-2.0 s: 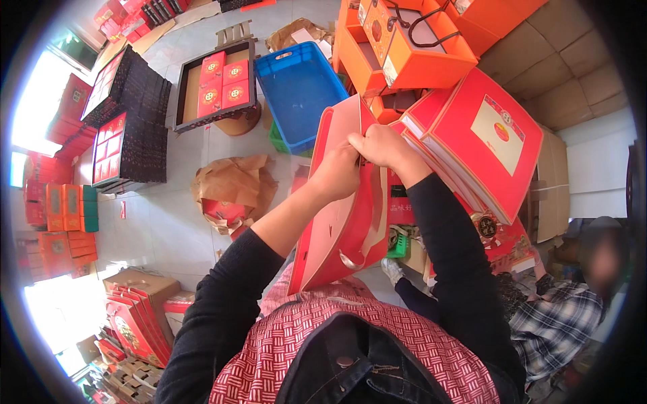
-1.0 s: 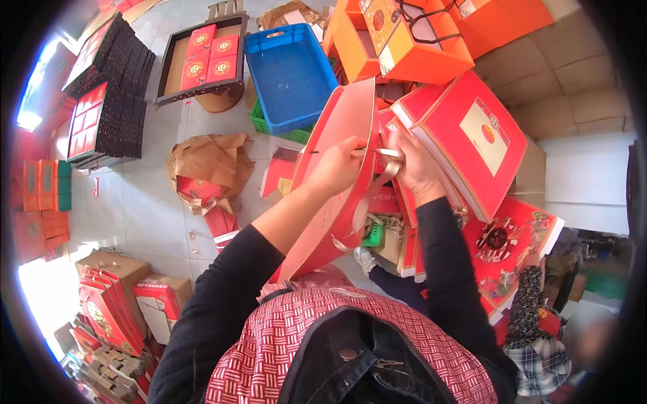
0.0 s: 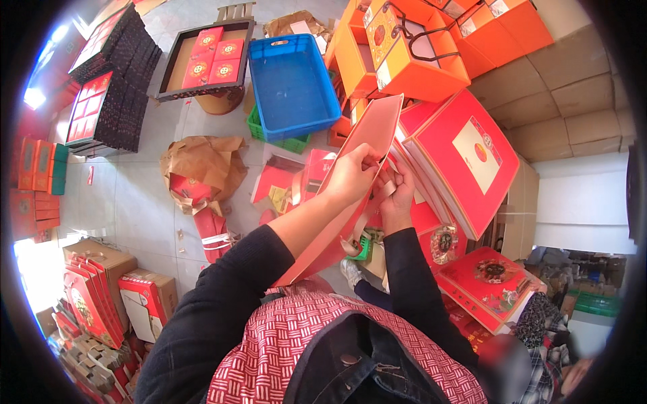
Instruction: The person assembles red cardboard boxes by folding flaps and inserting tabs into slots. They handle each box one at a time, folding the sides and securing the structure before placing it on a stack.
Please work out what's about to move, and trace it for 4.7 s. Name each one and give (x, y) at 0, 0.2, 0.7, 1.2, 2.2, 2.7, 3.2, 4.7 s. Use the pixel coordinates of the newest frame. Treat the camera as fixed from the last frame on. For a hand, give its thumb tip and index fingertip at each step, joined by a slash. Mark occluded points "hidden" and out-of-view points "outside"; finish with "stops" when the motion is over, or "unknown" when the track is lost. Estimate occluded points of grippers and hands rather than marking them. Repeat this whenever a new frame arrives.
red gift bag with round floral emblem: (349, 192) (348, 194) (363, 180) (238, 286) (78, 313) (79, 290) (81, 296) (91, 297)
gold ribbon handle: (372, 207) (373, 206) (327, 253) (263, 312) (76, 317) (81, 287) (83, 297) (85, 306)
left hand: (376, 167)/(377, 162) (379, 156)/(382, 152) (386, 208)/(378, 207) (240, 274)/(237, 270) (103, 329)/(93, 322) (106, 303)/(116, 310) (102, 331)/(103, 334) (123, 299)/(133, 298)
right hand: (401, 161)/(395, 169) (398, 164)/(400, 180) (392, 177)/(381, 172) (373, 200)/(367, 205) (296, 320)/(302, 319) (302, 327)/(307, 327) (279, 318)/(285, 318) (295, 335)/(297, 340)

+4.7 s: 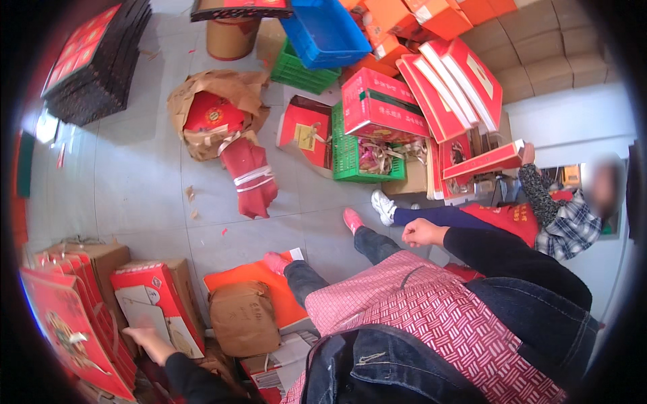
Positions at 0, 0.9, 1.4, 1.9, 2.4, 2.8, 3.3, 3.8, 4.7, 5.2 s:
red gift bag with cream label and dark emblem: (477, 81) (477, 81) (477, 81) (477, 81) (473, 77) (463, 82) (442, 100) (436, 71) (446, 84) (462, 87)
gold ribbon handle: hidden hidden (386, 160) (406, 145) (459, 129) hidden hidden hidden (459, 101) (463, 98)
left hand: (124, 312)/(137, 309) (333, 228)/(333, 229) (367, 170)/(365, 176) (406, 145)/(402, 148) (445, 70)/(444, 58) (414, 47)/(403, 47) (410, 61)/(405, 55) (388, 77)/(383, 64) (464, 81)/(457, 83) (459, 76)/(455, 79)
right hand: (407, 243)/(410, 248) (369, 154)/(371, 152) (389, 156)/(388, 158) (410, 143)/(402, 147) (486, 134)/(478, 132) (477, 135)/(471, 137) (463, 150)/(459, 146) (463, 97)/(454, 104) (468, 95)/(459, 100) (467, 89)/(465, 88)

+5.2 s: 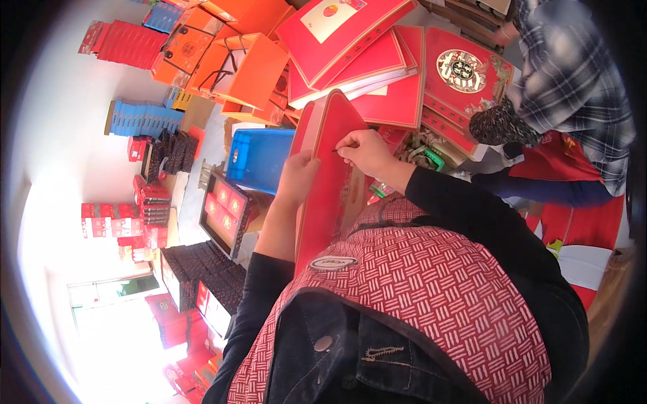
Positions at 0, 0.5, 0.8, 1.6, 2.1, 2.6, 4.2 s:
red gift bag with cream label and dark emblem: (329, 182) (325, 179) (316, 170) (332, 166) (343, 162) (353, 153) (268, 184)
gold ribbon handle: (349, 172) (341, 179) (336, 173) (350, 168) (373, 149) (383, 152) (385, 87)
left hand: (318, 160)/(323, 160) (316, 161)/(323, 161) (320, 162)/(324, 152) (340, 149)/(342, 153) (342, 151)/(348, 150) (367, 147)/(368, 137) (270, 202)/(270, 201)
right hand: (339, 151)/(339, 150) (330, 156)/(332, 155) (330, 157)/(331, 156) (343, 145)/(346, 153) (373, 124)/(367, 151) (375, 135)/(378, 143) (423, 47)/(423, 54)

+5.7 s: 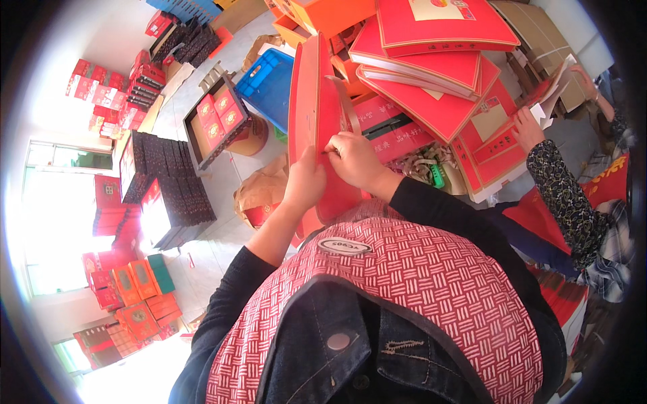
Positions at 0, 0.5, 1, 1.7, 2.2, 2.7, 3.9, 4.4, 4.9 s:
red gift bag with cream label and dark emblem: (318, 126) (316, 124) (317, 126) (318, 122) (324, 118) (350, 114) (346, 110) (343, 100) (351, 88)
gold ribbon handle: (347, 106) (347, 102) (340, 105) (342, 105) (351, 103) (370, 111) (377, 104) (372, 102) (389, 139)
left hand: (319, 165)/(318, 156) (320, 161)/(317, 150) (318, 160)/(317, 146) (318, 146)/(326, 148) (338, 153)/(342, 157) (342, 163)/(340, 139) (364, 149)/(361, 154) (351, 144)/(348, 142) (349, 137)/(344, 134)
right hand: (331, 150)/(331, 148) (329, 149)/(331, 149) (329, 145)/(329, 148) (331, 146)/(330, 145) (332, 137)/(354, 148) (362, 128)/(353, 145) (366, 133)/(371, 141) (361, 136)/(367, 141) (408, 136)/(404, 141)

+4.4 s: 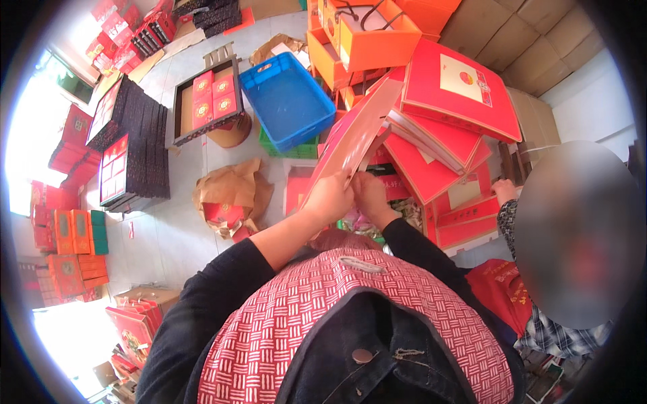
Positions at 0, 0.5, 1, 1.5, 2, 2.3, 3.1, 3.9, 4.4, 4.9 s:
red gift bag with cream label and dark emblem: (354, 141) (364, 133) (361, 172) (368, 152) (367, 153) (378, 141) (362, 165) (357, 162) (367, 169) (355, 173)
gold ribbon handle: (374, 149) (371, 185) hidden hidden hidden hidden hidden hidden hidden hidden
gold ribbon handle: hidden hidden hidden (402, 230) (424, 222) (459, 195) (374, 149) (364, 121) (365, 124) (367, 126)
left hand: (347, 185)/(344, 181) (346, 177)/(341, 171) (295, 156)/(309, 154) (346, 76)/(342, 75) (357, 88)/(336, 69) (360, 134)/(348, 104) (352, 127)/(355, 121) (346, 131)/(347, 123) (355, 128)/(358, 126) (351, 133)/(354, 123)
right hand: (353, 177)/(355, 182) (389, 188)/(384, 191) (424, 218)/(419, 222) (406, 235)/(406, 236) (424, 222)/(421, 227) (468, 202)/(463, 204) (372, 131)/(369, 127) (360, 123)/(366, 122) (370, 120)/(368, 123) (366, 124)/(368, 122)

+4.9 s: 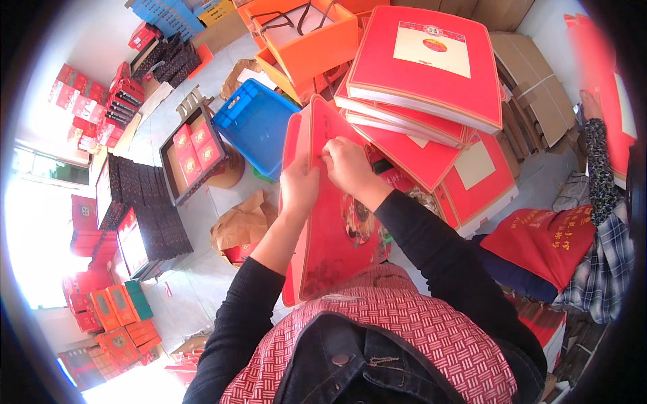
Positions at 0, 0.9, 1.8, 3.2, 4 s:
red gift bag with cream label and dark emblem: (329, 207) (340, 197) (340, 186) (342, 201) (327, 209)
gold ribbon handle: (329, 158) (329, 152) (359, 148) (374, 195) (352, 192)
left hand: (315, 168)/(316, 155) (308, 145)/(315, 148) (335, 144)/(339, 140) (331, 242)/(330, 229) (331, 238)/(330, 231)
right hand: (327, 155)/(328, 153) (323, 149)/(325, 151) (356, 117)/(365, 139) (386, 235)/(385, 229) (340, 229)/(347, 229)

